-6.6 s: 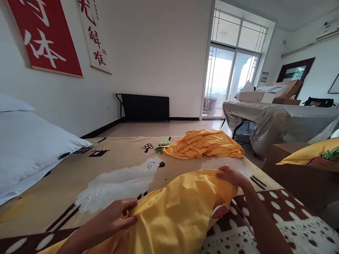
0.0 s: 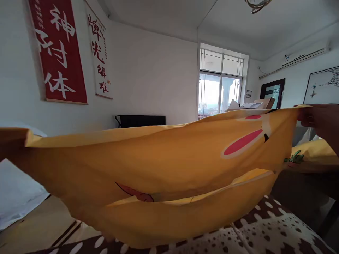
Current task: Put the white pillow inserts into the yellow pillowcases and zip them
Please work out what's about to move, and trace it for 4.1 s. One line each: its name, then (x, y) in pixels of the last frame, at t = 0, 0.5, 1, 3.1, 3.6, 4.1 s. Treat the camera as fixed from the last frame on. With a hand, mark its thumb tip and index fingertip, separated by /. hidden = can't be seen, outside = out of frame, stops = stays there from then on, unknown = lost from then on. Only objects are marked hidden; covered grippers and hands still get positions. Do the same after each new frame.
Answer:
yellow rabbit-print pillowcase: hidden (157, 166) (159, 181) (180, 240) (176, 239) (177, 223)

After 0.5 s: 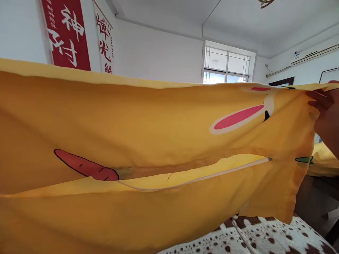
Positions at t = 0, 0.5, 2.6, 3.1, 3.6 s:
yellow rabbit-print pillowcase: (159, 162) (161, 176) (181, 236) (177, 234) (178, 219)
right hand: (329, 87)/(326, 82) (243, 130)/(269, 112) (289, 232)/(299, 245) (241, 217)/(237, 211) (211, 210)/(209, 212)

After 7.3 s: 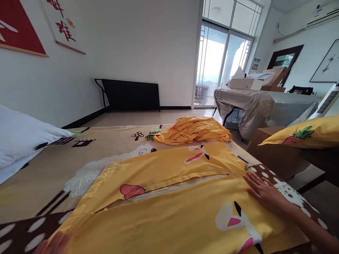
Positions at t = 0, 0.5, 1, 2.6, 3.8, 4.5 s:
right hand: (246, 188)/(242, 176) (178, 163)/(176, 157) (212, 153)/(212, 147) (216, 160)/(214, 154) (215, 153)/(215, 147) (174, 171)/(174, 163)

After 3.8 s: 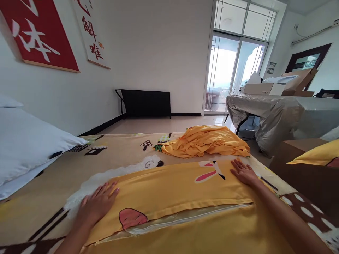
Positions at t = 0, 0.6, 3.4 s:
left hand: (116, 190)/(115, 183) (177, 196)/(177, 184) (194, 251)/outside
right hand: (231, 170)/(231, 161) (183, 193)/(184, 181) (198, 243)/(194, 231)

